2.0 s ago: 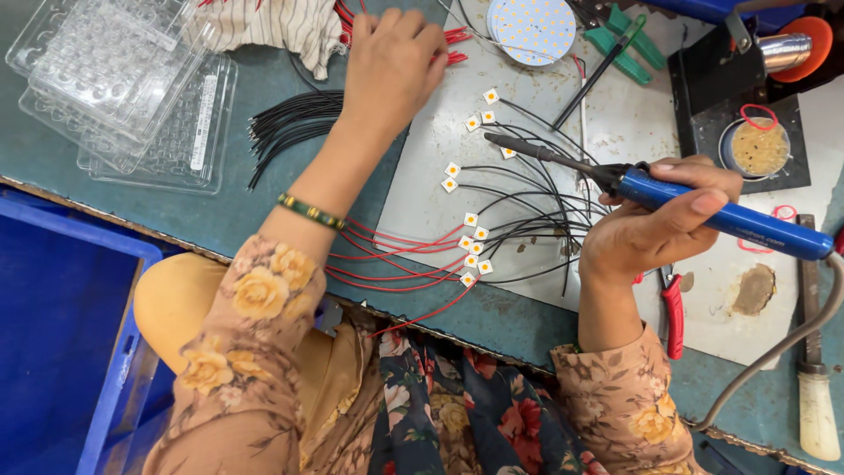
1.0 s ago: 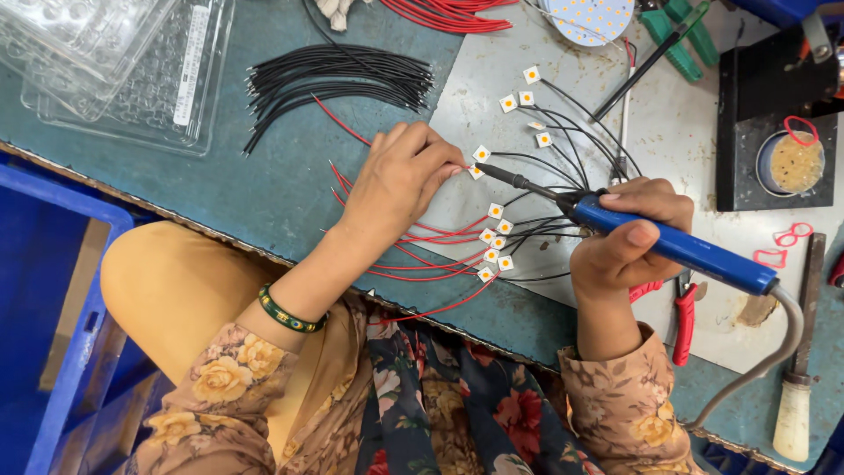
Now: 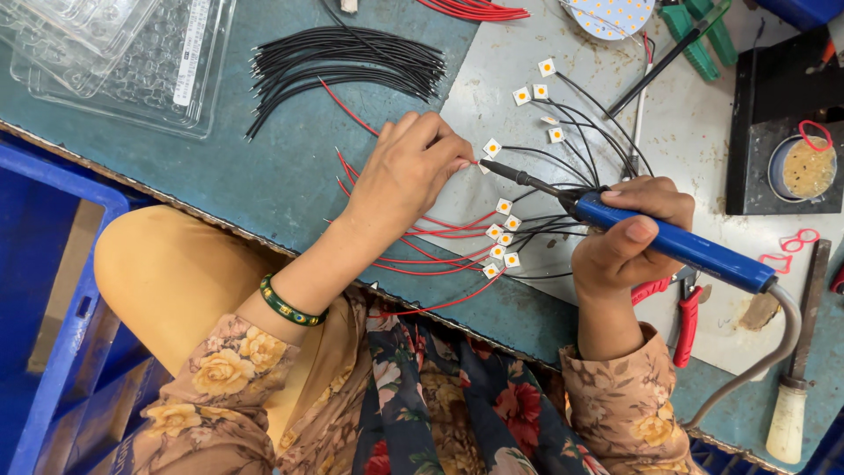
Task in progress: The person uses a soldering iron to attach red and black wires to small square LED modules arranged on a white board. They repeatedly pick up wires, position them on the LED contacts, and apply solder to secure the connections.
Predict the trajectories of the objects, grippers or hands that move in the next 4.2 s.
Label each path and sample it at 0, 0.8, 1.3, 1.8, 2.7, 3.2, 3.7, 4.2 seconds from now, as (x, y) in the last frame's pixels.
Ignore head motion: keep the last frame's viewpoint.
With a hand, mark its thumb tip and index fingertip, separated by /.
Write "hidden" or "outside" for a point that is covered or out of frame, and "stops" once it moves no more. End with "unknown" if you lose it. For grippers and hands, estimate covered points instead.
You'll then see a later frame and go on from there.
blue soldering iron: (624, 222) (597, 234) (639, 227) (729, 199) (760, 195) (664, 220) (630, 225) (618, 222)
square LED module with black lead: (484, 166) (484, 166) (486, 164) (487, 178) (489, 203) stops
short red wire: (369, 129) (366, 130) (364, 131) (340, 143) (436, 209) stops
left hand: (466, 167)/(466, 157) (462, 162)/(461, 154) (460, 163)/(460, 157) (461, 157)/(462, 148) outside (473, 161)/(469, 148) stops
right hand: (639, 227)/(625, 200) (595, 235)/(596, 209) (669, 239)/(658, 210) (791, 216)/(745, 188) (822, 222)/(766, 181) (695, 235)/(665, 196) (639, 232)/(629, 199) (625, 228)/(619, 196)

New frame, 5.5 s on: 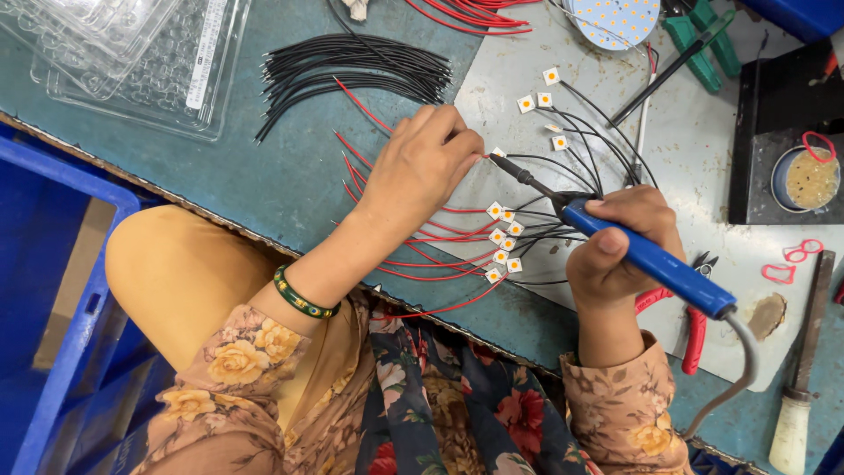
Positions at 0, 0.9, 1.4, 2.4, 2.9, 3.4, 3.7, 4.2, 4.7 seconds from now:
blue soldering iron: (609, 231) (619, 232) (614, 230) (597, 211) (689, 227) (776, 196) (805, 182) (821, 188) (818, 197)
square LED module with black lead: (497, 154) (497, 154) (497, 154) (497, 154) (496, 157) (516, 194) (517, 198) (519, 205) (519, 205)
square LED module with black lead: (559, 142) (559, 142) (559, 142) (559, 142) (559, 142) (559, 142) (558, 138) (534, 156) (511, 174)
short red wire: (384, 128) (385, 130) (382, 130) (379, 140) (380, 142) (398, 157) (412, 182) stops
left hand: (478, 163)/(473, 151) (478, 166)/(475, 153) (478, 165)/(472, 154) (470, 159)/(466, 156) (466, 161)/(465, 159) (497, 200)/(494, 191) (556, 174)/(563, 159) (537, 169)/(540, 157) (511, 40)/(514, 18)
right hand: (608, 233)/(606, 209) (629, 235)/(622, 208) (621, 232)/(615, 207) (578, 193)/(585, 191) (750, 234)/(729, 216) outside/(796, 191) outside/(818, 186) outside/(829, 182) outside/(821, 191)

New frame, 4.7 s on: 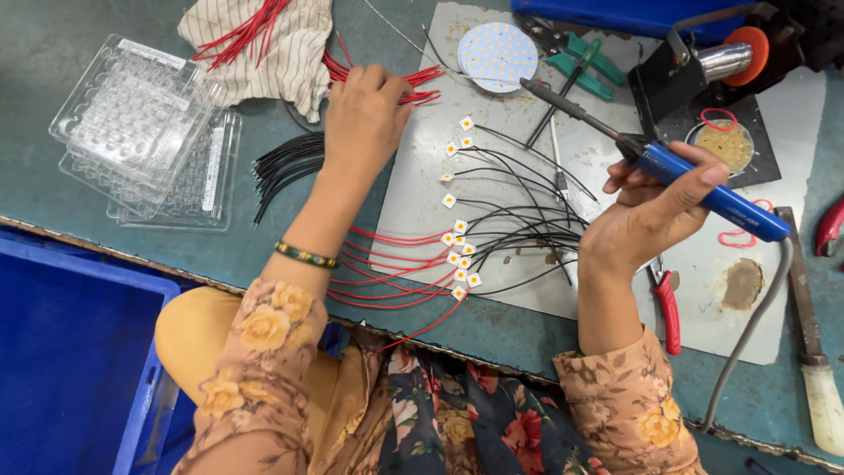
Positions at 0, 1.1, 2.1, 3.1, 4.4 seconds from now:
blue soldering iron: (657, 160) (560, 229) (543, 232) (520, 234) (543, 219)
left hand: (411, 113)/(406, 98) (420, 217)/(415, 210) (413, 219)/(408, 214) (406, 222)/(410, 211) (414, 216)/(407, 211)
right hand: (720, 180)/(666, 155) (581, 230)/(572, 213) (556, 228)/(554, 215) (519, 225)/(530, 216) (562, 200)/(557, 208)

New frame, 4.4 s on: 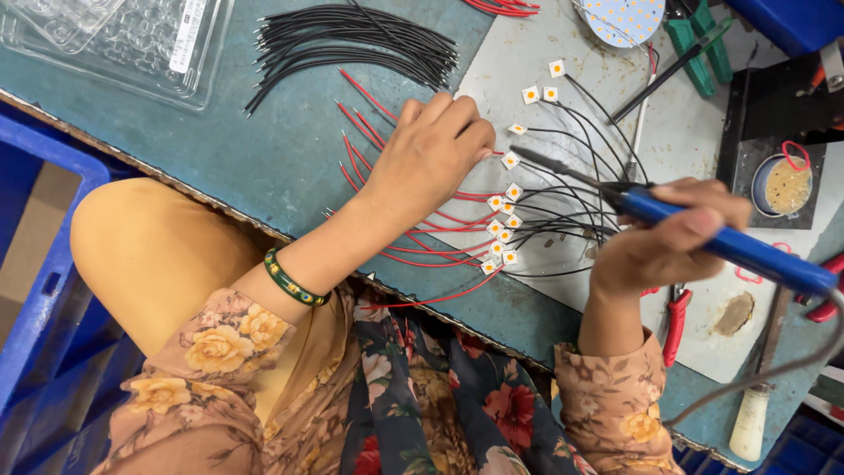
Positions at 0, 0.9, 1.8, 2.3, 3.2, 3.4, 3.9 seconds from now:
blue soldering iron: (662, 215) (650, 223) (644, 229) (634, 228) (748, 212) (774, 193) (787, 184)
square LED module with black lead: (510, 160) (510, 160) (510, 160) (511, 159) (526, 191) stops
left hand: (489, 153)/(484, 145) (478, 155)/(485, 150) (476, 154)/(489, 153) (477, 156)/(490, 153) (487, 193)/(498, 170) (509, 152)/(519, 132) (512, 156)/(527, 149)
right hand: (717, 207)/(675, 205) (682, 215)/(659, 204) (675, 228)/(661, 211) (654, 224)/(643, 210) (827, 242)/(774, 208) outside/(795, 192) outside/(799, 185)

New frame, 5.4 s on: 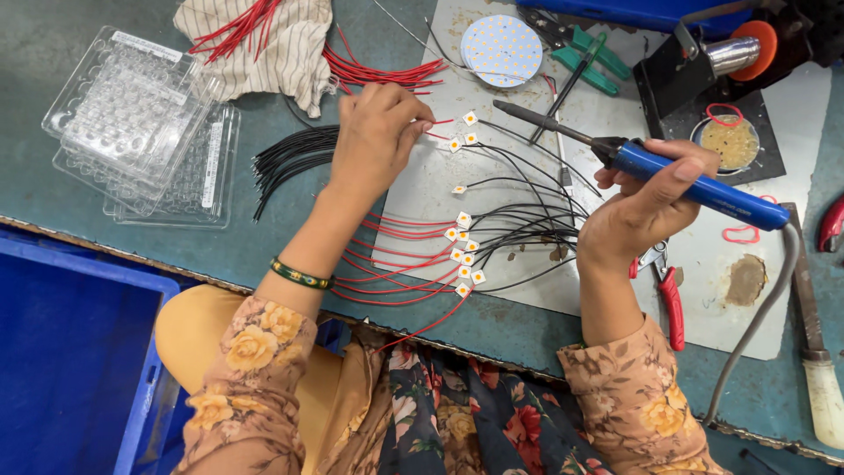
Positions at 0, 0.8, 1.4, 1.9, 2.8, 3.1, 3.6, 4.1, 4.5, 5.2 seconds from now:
blue soldering iron: (638, 160) (585, 157) (577, 163) (615, 161) (624, 175) (604, 205) (594, 208) (590, 209) (594, 207) (573, 218)
square LED module with black lead: (459, 189) (459, 189) (470, 213) (473, 207) stops
short red wire: (435, 123) (369, 198) (379, 204) (380, 197) (450, 207) stops
short red wire: (433, 135) (400, 136) stops
left hand: (427, 125)/(427, 119) (456, 208)/(455, 199) (468, 221)/(462, 210) (465, 223)/(467, 216) (449, 215)/(450, 206) (448, 217)/(445, 208) stops
right hand: (695, 168)/(654, 155) (643, 155)/(592, 151) (629, 150)/(580, 158) (675, 148)/(620, 156) (692, 169)/(642, 171) (642, 190)/(618, 194) (624, 192)/(605, 195) (620, 192)/(604, 193) (621, 191)/(605, 194) (587, 203)/(585, 200)

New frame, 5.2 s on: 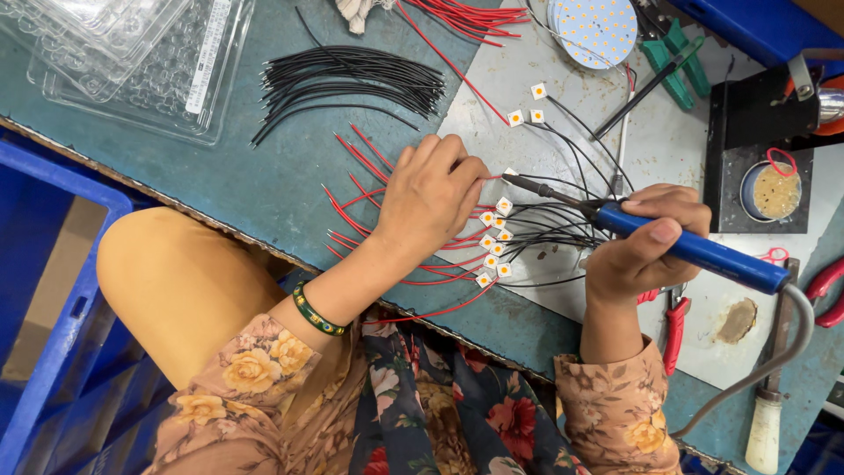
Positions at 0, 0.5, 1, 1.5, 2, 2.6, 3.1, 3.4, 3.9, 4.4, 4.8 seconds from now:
blue soldering iron: (636, 230) (628, 231) (617, 229) (600, 245) (621, 240) (617, 237) (624, 237) (616, 234) (615, 234) (633, 242) (668, 231)
right hand: (669, 223)/(648, 212) (656, 224)/(638, 214) (636, 219)/(625, 211) (602, 240)/(602, 224) (640, 234)/(628, 222) (631, 231)/(620, 220) (641, 232)/(630, 219) (631, 225)/(624, 215) (633, 227)/(625, 217) (658, 240)/(643, 225) (730, 237)/(697, 221)

